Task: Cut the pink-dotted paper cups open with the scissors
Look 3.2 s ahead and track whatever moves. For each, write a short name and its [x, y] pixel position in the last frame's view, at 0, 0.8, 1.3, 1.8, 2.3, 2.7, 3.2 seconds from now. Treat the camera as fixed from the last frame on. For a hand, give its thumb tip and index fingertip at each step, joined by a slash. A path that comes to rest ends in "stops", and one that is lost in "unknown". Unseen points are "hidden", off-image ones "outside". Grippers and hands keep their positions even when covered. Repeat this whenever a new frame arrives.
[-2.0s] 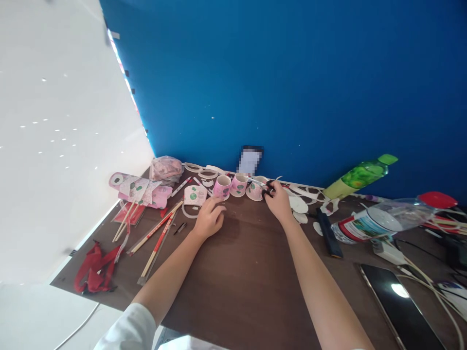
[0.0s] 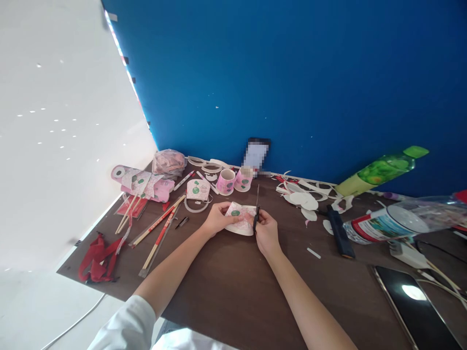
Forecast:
black-handled scissors: [257, 212] [264, 211] [274, 212] [265, 213] [275, 214] [271, 212] [263, 212]
pale pink-dotted paper cup: [241, 220] [241, 223] [245, 220] [238, 207] [244, 206] [240, 224] [238, 206]
left hand: [245, 218]/[240, 211] [241, 206]/[238, 216] [247, 219]/[241, 215] [240, 208]/[236, 208] [244, 219]/[240, 205] [236, 207]/[240, 212] [239, 205]/[229, 189]
right hand: [244, 216]/[248, 210] [248, 210]/[252, 211] [256, 208]/[258, 210] [248, 215]/[251, 212] [254, 210]/[257, 210] [252, 219]/[252, 217] [246, 214]/[251, 214]

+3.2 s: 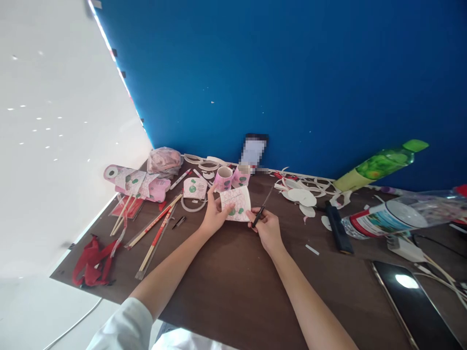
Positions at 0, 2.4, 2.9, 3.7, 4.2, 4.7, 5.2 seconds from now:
black-handled scissors: [261, 210] [246, 216] [246, 216] [248, 214] [251, 217] stops
pale pink-dotted paper cup: [236, 204] [223, 191] [225, 192] [229, 193] [231, 196] [233, 200] [233, 202]
left hand: [236, 204]/[226, 187] [234, 202]/[227, 193] [234, 203]/[228, 193] [238, 208]/[233, 198] [239, 212]/[236, 201] [240, 216]/[238, 204] [239, 217]/[238, 206]
right hand: [243, 212]/[249, 212] [239, 218]/[246, 233] [238, 219]/[249, 233] stops

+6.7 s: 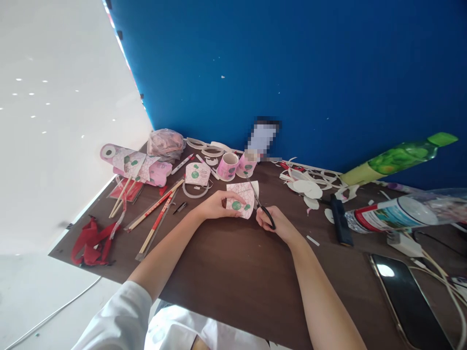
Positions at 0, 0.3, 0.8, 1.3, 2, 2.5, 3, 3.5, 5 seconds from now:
black-handled scissors: [260, 206] [259, 206] [281, 200] [265, 199] [305, 200] [297, 198] [292, 200] [279, 202] [281, 204]
pale pink-dotted paper cup: [241, 199] [240, 199] [233, 191] [210, 169] [188, 167] stops
pink-dotted paper cup: [247, 163] [247, 163] [247, 163] [247, 163] [247, 163] [247, 163] [267, 176] [256, 195] [256, 207]
white paper cup rim loop: hidden hidden [254, 202] [250, 203] [297, 186] hidden hidden hidden hidden
left hand: [242, 216]/[244, 205] [240, 216]/[243, 205] [236, 205]/[235, 197] [218, 175]/[191, 155] [201, 173]/[190, 156] [237, 182]/[244, 169] [266, 179]/[265, 178] [250, 190]/[243, 179] [257, 197]/[252, 193]
right hand: [253, 209]/[262, 226] [251, 211]/[262, 226] [268, 199]/[272, 216] [261, 200]/[262, 194] [293, 191]/[298, 186] [284, 193]/[284, 196] [280, 194]/[279, 190] [264, 204]/[268, 189] [265, 200]/[269, 199]

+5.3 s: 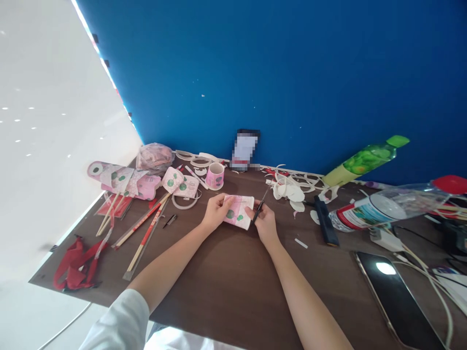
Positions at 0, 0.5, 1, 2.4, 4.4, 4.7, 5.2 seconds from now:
black-handled scissors: [260, 207] [263, 206] [259, 204] [274, 208] [254, 210] stops
pink-dotted paper cup: [239, 211] [235, 206] [236, 205] [245, 196] [233, 185] stops
left hand: [236, 197]/[231, 207] [228, 191]/[226, 200] [233, 196]/[230, 192] [243, 206]/[241, 195] [231, 195]/[230, 186] stops
right hand: [243, 209]/[248, 202] [245, 206]/[248, 201] [244, 209]/[248, 204] [259, 199]/[263, 202] [246, 208]/[258, 228] [245, 210]/[258, 228] [245, 212]/[259, 228]

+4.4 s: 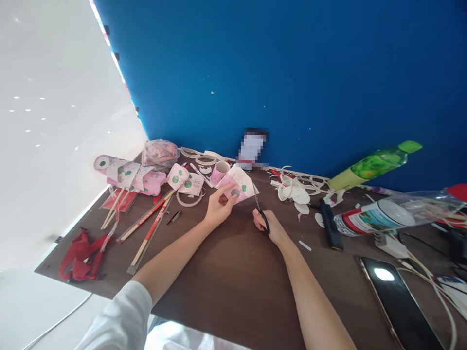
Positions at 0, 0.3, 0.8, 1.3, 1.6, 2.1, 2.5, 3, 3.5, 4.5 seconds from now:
pink-dotted paper cup: [238, 185] [238, 185] [239, 186] [240, 189] [241, 190] [243, 192] [243, 194] [246, 198] [247, 201] [249, 208]
left hand: [237, 194]/[236, 185] [238, 195]/[236, 185] [239, 195]/[237, 186] [241, 198]/[241, 188] [242, 201]/[242, 190] [242, 203]/[243, 191] [243, 205]/[244, 194] [245, 209]/[247, 198] [247, 211]/[249, 200] [248, 216]/[251, 206]

